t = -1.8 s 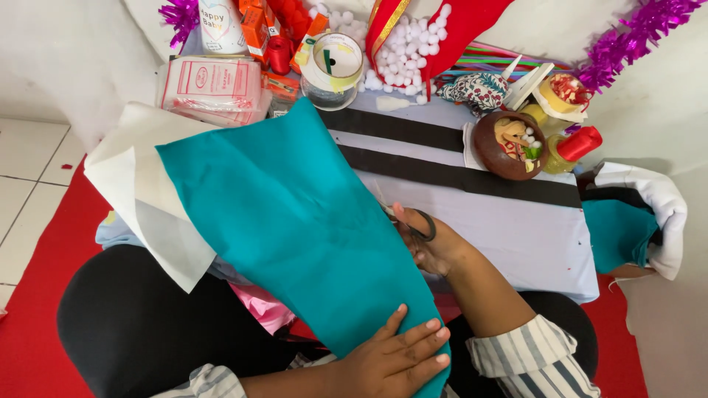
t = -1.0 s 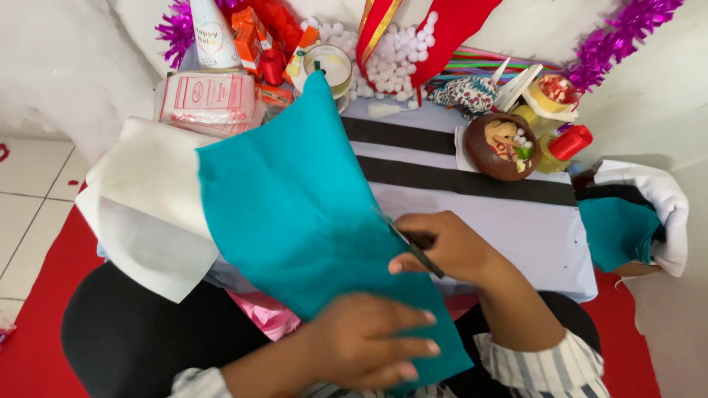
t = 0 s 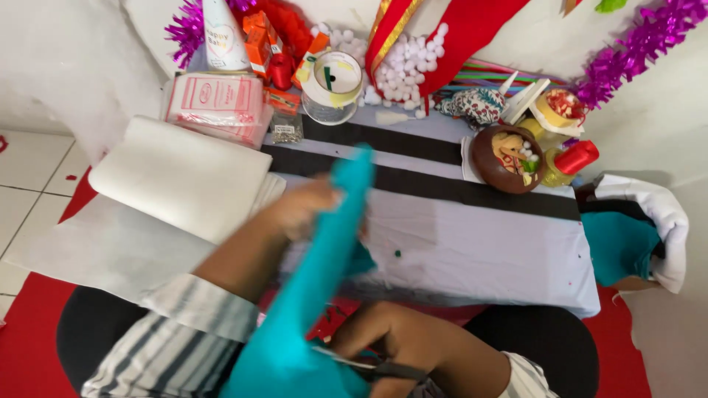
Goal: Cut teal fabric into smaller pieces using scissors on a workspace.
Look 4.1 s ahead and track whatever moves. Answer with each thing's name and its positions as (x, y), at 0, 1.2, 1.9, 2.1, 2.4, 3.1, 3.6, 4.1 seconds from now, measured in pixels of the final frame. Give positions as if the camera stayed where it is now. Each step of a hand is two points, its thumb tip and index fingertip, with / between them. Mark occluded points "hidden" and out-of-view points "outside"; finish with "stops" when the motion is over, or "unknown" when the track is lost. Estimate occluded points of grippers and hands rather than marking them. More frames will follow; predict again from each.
black-handled scissors: (371, 366) outside outside outside outside (383, 325) (439, 246) (423, 257)
large teal fabric sheet: (304, 310) (247, 289) hidden hidden hidden (265, 249) (318, 215) (311, 220)
left hand: (333, 199)/(361, 212) (210, 216)/(203, 233) unknown
right hand: (375, 394)/(328, 378) outside outside outside outside (368, 350)/(364, 334) (441, 260)/(409, 257) (418, 284)/(392, 266)

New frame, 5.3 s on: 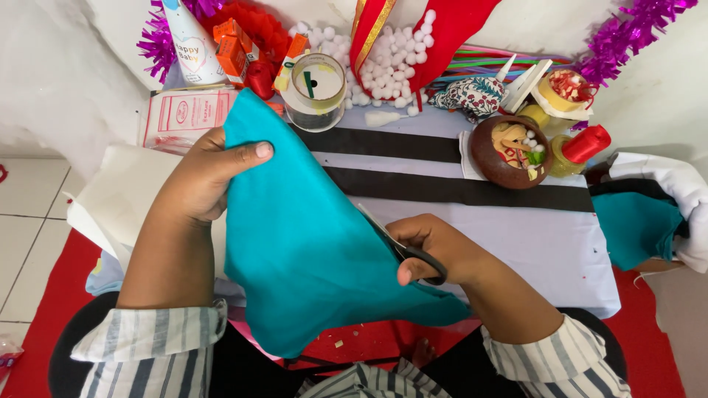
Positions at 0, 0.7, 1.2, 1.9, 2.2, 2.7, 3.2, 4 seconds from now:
black-handled scissors: (403, 250) (428, 257) (423, 256) (423, 250) (421, 259) (399, 268) (397, 274) (410, 290)
large teal fabric sheet: (304, 243) (309, 252) (309, 252) (313, 258) (311, 259) (305, 264) (297, 274) (295, 279)
left hand: (273, 155)/(277, 135) (275, 179)/(282, 155) (282, 175)/(288, 156) (289, 188)/(294, 169) (295, 189)/(300, 171) (297, 176)/(307, 161) (290, 188)/(302, 171) (284, 207)/(304, 187)
right hand: (392, 277)/(382, 263) (432, 288)/(409, 276) (429, 285)/(407, 275) (414, 274)/(399, 261) (433, 291)/(397, 279) (391, 293)/(370, 276) (391, 310)/(368, 292) (402, 328)/(385, 303)

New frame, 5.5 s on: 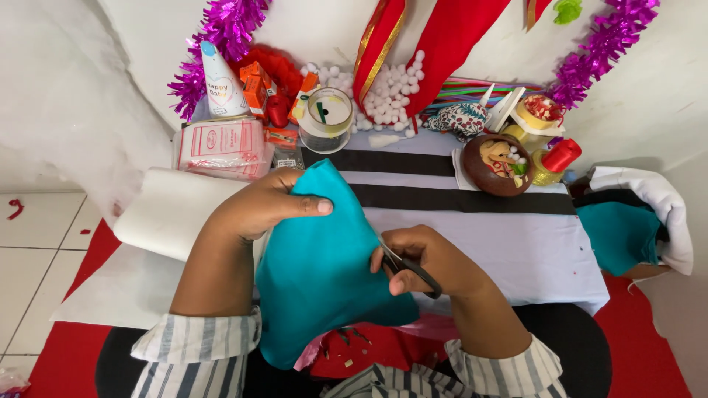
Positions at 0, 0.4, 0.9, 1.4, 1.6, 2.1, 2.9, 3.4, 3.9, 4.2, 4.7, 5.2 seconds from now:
black-handled scissors: (398, 262) (399, 249) (400, 241) (403, 241) (401, 241) (406, 242) (429, 257) (429, 256) (428, 254) (512, 228) (454, 265) (423, 189)
large teal fabric sheet: (323, 271) (326, 270) (329, 270) (335, 276) (333, 277) (333, 282) (336, 284) (336, 287) (337, 290) (337, 289) (325, 257) (239, 204)
left hand: (325, 211)/(338, 198) (337, 211)/(351, 198) (343, 217)/(358, 205) (356, 228)/(371, 219) (356, 228)/(370, 221) (365, 241)/(378, 234) (370, 248)/(379, 242) (374, 254)/(378, 252) (376, 256)/(380, 254) (373, 258)/(375, 256) (253, 146)/(266, 132) (96, 75)/(73, 106)
right hand: (386, 288)/(375, 269) (383, 271)/(377, 257) (385, 264)/(379, 254) (385, 262)/(382, 253) (387, 268)/(384, 256) (388, 264)/(391, 254) (411, 280)/(412, 270) (411, 279)/(411, 271) (409, 276)/(409, 266) (513, 241)/(481, 226) (431, 285)/(437, 251) (392, 203)/(400, 179)

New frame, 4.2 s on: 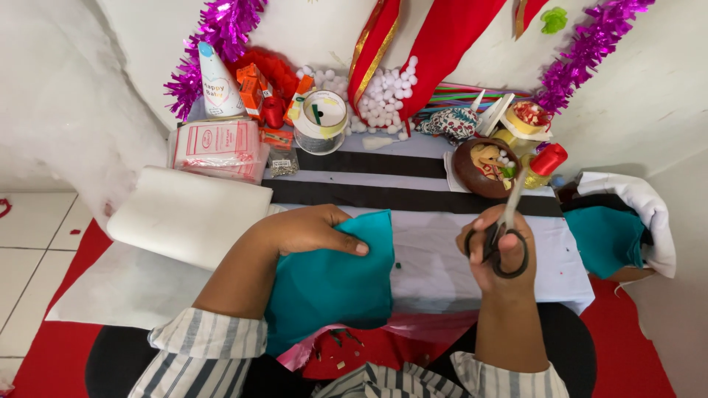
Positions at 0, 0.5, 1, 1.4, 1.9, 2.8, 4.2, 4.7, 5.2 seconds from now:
black-handled scissors: (502, 227) (447, 264) (417, 189) (402, 194) (476, 235) (420, 267) (465, 209) (477, 199) (456, 211)
large teal fabric sheet: (332, 285) (322, 254) (235, 201) (264, 225) (254, 219) (253, 212) stops
small teal fabric rectangle: hidden hidden hidden hidden hidden (353, 254) (417, 248) (425, 238) (404, 246)
left hand: (368, 255)/(369, 254) (252, 143)/(264, 130) (97, 71)/(73, 101) (145, 156)/(141, 143) (125, 158)/(138, 131) (300, 232)/(280, 201) (354, 259)/(353, 238) (352, 232)/(344, 208) (359, 241)/(353, 211)
right hand: (503, 239)/(472, 225) (423, 284)/(430, 251) (386, 203)/(394, 179) (379, 197)/(391, 178) (452, 239)/(462, 227) (396, 269)/(410, 239) (444, 217)/(453, 197) (446, 214)/(454, 182) (439, 223)/(445, 198)

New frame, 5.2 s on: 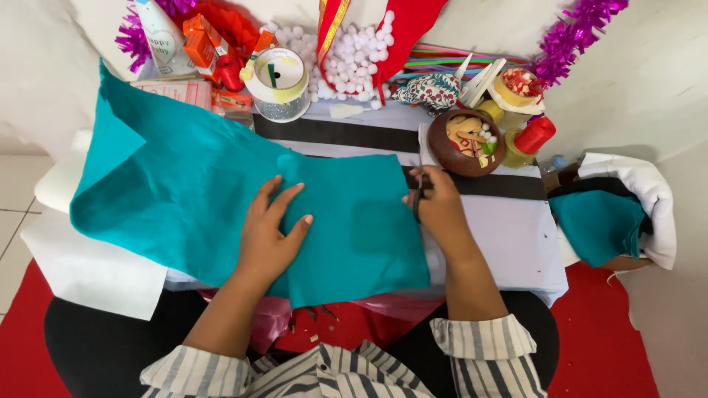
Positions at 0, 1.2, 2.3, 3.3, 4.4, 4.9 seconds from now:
black-handled scissors: (420, 190) (422, 195) (378, 215) (383, 218) (463, 192) (455, 190)
large teal fabric sheet: (177, 188) (177, 188) (177, 188) (177, 188) (156, 186) (114, 147)
small teal fabric rectangle: (354, 227) (354, 226) (337, 192) (339, 217) (394, 192) (391, 190)
left hand: (306, 219)/(299, 186) (289, 215)/(294, 188) (368, 242)/(364, 202) (320, 255)/(319, 218) (284, 218)/(286, 183) (6, 144)/outside
right hand: (401, 202)/(410, 175) (406, 211)/(412, 186) (356, 214)/(371, 185) (354, 224)/(373, 195) (433, 182)/(459, 174) (430, 182)/(450, 175)

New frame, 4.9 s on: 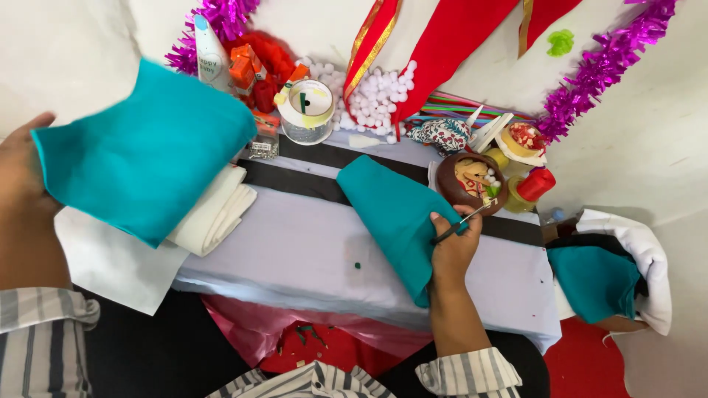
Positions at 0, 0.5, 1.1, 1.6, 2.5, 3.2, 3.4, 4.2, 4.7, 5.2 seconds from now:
black-handled scissors: (458, 226) (455, 226) (453, 225) (464, 230) (387, 267) (367, 272) (389, 243) (386, 246) (392, 258) (391, 252)
large teal fabric sheet: (144, 149) (151, 170) (152, 205) (155, 211) stops
small teal fabric rectangle: (398, 218) (393, 219) (394, 222) (399, 220) (352, 213) (351, 233) stops
clear tape roll: (308, 103) (308, 103) (308, 103) (308, 103) (308, 103) (308, 103) (308, 103) (377, 124) (420, 154) (420, 157)
left hand: (52, 134)/(52, 109) (182, 231)/(159, 200) (163, 276)/(184, 226) (257, 268)/(263, 238) (323, 224)/(303, 196) (299, 247)/(299, 238) (331, 193)/(338, 186) (380, 142)/(400, 129) (409, 170)/(435, 160) (374, 144)/(384, 132)
right hand: (435, 215)/(454, 211) (432, 215)/(451, 212) (429, 215)/(447, 210) (436, 217)/(458, 212) (364, 291)/(360, 257) (352, 286)/(349, 277) (387, 245)/(368, 248) (384, 253)/(366, 253) (398, 281)/(372, 274) (391, 271)/(368, 267)

